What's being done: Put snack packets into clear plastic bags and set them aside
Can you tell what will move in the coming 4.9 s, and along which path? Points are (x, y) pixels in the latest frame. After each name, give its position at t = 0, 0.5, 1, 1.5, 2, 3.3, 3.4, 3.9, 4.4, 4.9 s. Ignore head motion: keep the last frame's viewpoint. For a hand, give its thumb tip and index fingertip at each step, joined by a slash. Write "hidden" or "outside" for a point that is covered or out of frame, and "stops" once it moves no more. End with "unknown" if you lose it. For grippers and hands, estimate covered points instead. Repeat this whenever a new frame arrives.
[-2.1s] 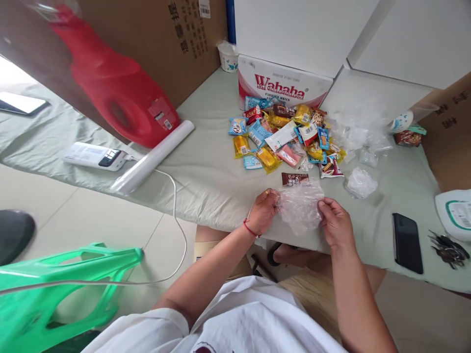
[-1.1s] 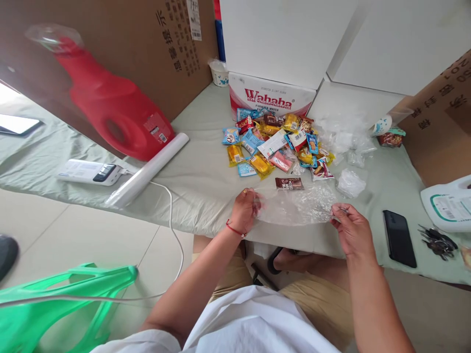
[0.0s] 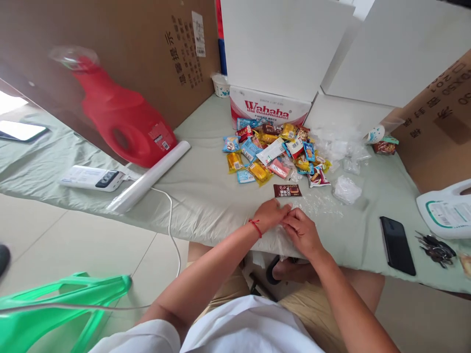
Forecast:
clear plastic wrap sheet: (309, 209) (291, 207) (289, 219) (281, 240) (287, 235) (288, 215) (292, 216) (282, 226) (279, 220) (288, 219)
left hand: (289, 203)/(279, 204) (269, 192)/(269, 203) (261, 197)/(261, 211) (244, 232)/(239, 225) (293, 220)/(285, 218) (254, 206)/(257, 199) (268, 219)/(277, 218) (261, 204)/(262, 192) (265, 209)/(263, 193) (262, 213)/(255, 193)
right hand: (284, 220)/(276, 222) (316, 239)/(312, 237) (298, 229)/(302, 217) (298, 205)/(300, 210) (290, 204)/(291, 209) (256, 242)/(253, 224) (260, 242)/(255, 223) (262, 285)/(250, 283) (291, 213)/(296, 199) (316, 188)/(313, 189)

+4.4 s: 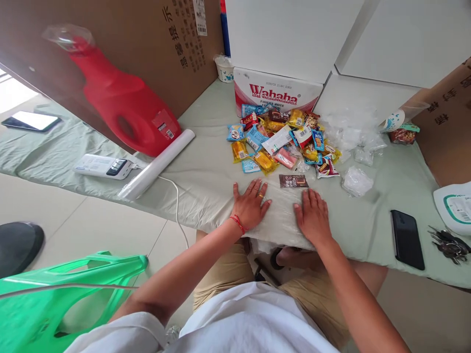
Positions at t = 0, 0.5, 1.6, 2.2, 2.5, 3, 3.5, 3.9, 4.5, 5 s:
clear plastic wrap sheet: (283, 213) (293, 212) (280, 223) (280, 223) (280, 223) (280, 223) (280, 223) (280, 223) (280, 223) (277, 219)
brown snack packet: (294, 180) (294, 180) (288, 190) (289, 200) (276, 205) stops
brown snack packet: (278, 116) (278, 116) (278, 116) (278, 116) (278, 116) (273, 117) (280, 118) (284, 154) (275, 205) (278, 206)
left hand: (270, 201)/(268, 185) (267, 206)/(259, 185) (263, 205)/(258, 183) (259, 201)/(259, 184) (256, 197)/(258, 181) (255, 195)/(257, 179) (255, 195)/(257, 179) (255, 195)/(257, 179) (254, 195)/(257, 180) (250, 194)/(242, 170)
right hand: (297, 206)/(302, 192) (323, 182)/(320, 182) (285, 201)/(278, 188) (288, 208)/(287, 194) (277, 216)/(275, 201) (280, 128)/(277, 117) (280, 130)/(281, 121) (285, 145)/(278, 144) (274, 213)/(273, 197) (279, 183)/(279, 183)

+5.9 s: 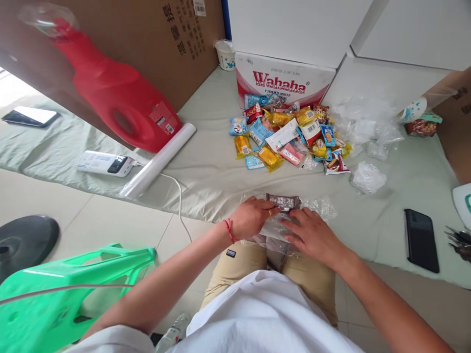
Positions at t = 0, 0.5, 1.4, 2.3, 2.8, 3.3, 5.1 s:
clear plastic wrap sheet: (280, 220) (284, 216) (284, 206) (282, 211) (285, 217) (290, 213) (428, 174)
brown snack packet: (283, 203) (284, 203) (286, 203) (287, 205) (289, 211) (291, 211) (428, 174)
left hand: (268, 219)/(282, 217) (267, 213)/(279, 215) (254, 196)/(254, 196) (259, 217)/(260, 222) (262, 221)/(263, 222) (281, 212)/(286, 215) (241, 196)/(242, 193)
right hand: (285, 238)/(279, 223) (299, 219)/(292, 218) (319, 193)/(315, 186) (299, 199)/(294, 195) (293, 215)/(286, 200) (297, 210)/(290, 196) (436, 167)/(441, 167)

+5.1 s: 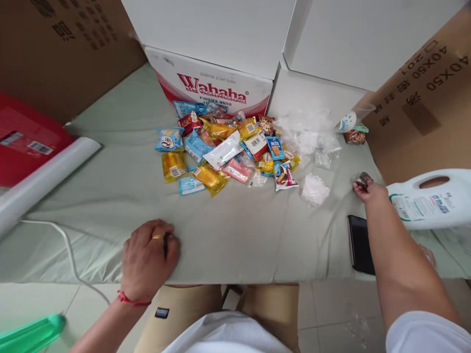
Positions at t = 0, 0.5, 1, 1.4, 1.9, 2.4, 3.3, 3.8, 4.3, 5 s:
clear plastic wrap sheet: (363, 181) (352, 143) (356, 142) stops
brown snack packet: (363, 181) (352, 143) (356, 142) stops
clear plastic wrap sheet: (258, 179) (258, 179) (258, 179) (258, 179) (258, 179) (254, 178) (270, 212) (265, 205) (257, 207) (270, 203)
left hand: (170, 236)/(172, 232) (173, 235)/(175, 230) (172, 233)/(172, 231) (169, 235)/(170, 233) (156, 240)/(162, 237) (240, 195)/(240, 194) (256, 212)/(253, 211) (255, 212)/(253, 203) (248, 202)/(244, 206) (249, 208)/(246, 198)
right hand: (368, 175)/(370, 175) (361, 130)/(349, 136) (340, 144)/(340, 146) (324, 174)/(327, 178) unknown

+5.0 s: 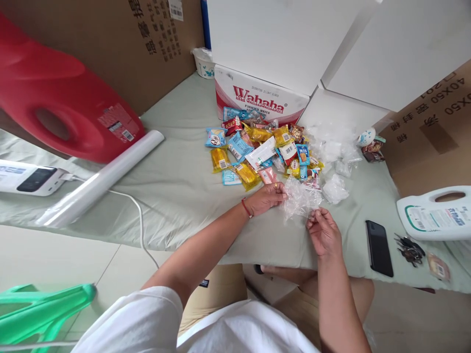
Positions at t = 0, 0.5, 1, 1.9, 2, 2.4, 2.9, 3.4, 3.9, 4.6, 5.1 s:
clear plastic wrap sheet: (301, 199) (301, 202) (308, 202) (309, 214) (311, 216) (284, 249) (313, 238) (307, 253) (287, 236) (290, 220) (267, 210)
left hand: (289, 199)/(282, 192) (292, 192)/(287, 196) (291, 199)/(283, 198) (270, 177)/(264, 182) (265, 184)/(261, 189) (224, 239)/(221, 239) (302, 265)/(297, 236) (272, 222)/(275, 234) (256, 206)/(257, 216) (239, 200)/(242, 204) (241, 203)/(242, 209)
right hand: (317, 211)/(320, 210) (311, 210)/(312, 209) (334, 220)/(334, 213) (348, 248)/(350, 243) (352, 250)/(354, 245) (339, 230)/(339, 226) (363, 241)/(359, 235) (365, 229)/(364, 227) (317, 225)/(318, 219) (323, 223)/(325, 218) (273, 209)/(272, 198)

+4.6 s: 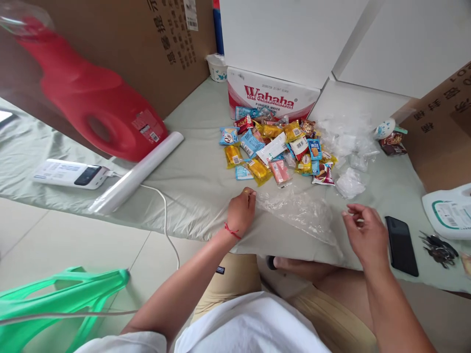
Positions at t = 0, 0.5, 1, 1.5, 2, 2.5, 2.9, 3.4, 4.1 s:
clear plastic wrap sheet: (302, 214) (278, 204) (295, 227) (297, 226) (299, 226) (297, 225) (298, 226) (290, 226) (294, 231)
left hand: (252, 193)/(254, 198) (253, 197)/(254, 202) (256, 195)/(257, 196) (257, 201)/(262, 194) (274, 201)/(274, 190) (278, 206)/(276, 191) (278, 205)/(270, 187) (267, 199)/(265, 189) (278, 202)/(277, 186)
right hand: (336, 216)/(338, 212) (284, 202)/(283, 191) (274, 261)/(267, 263) (260, 252)/(251, 241) (259, 256)/(249, 247) (302, 235)/(297, 229) (330, 198)/(328, 201) (308, 208)/(302, 203) (305, 187)/(302, 189)

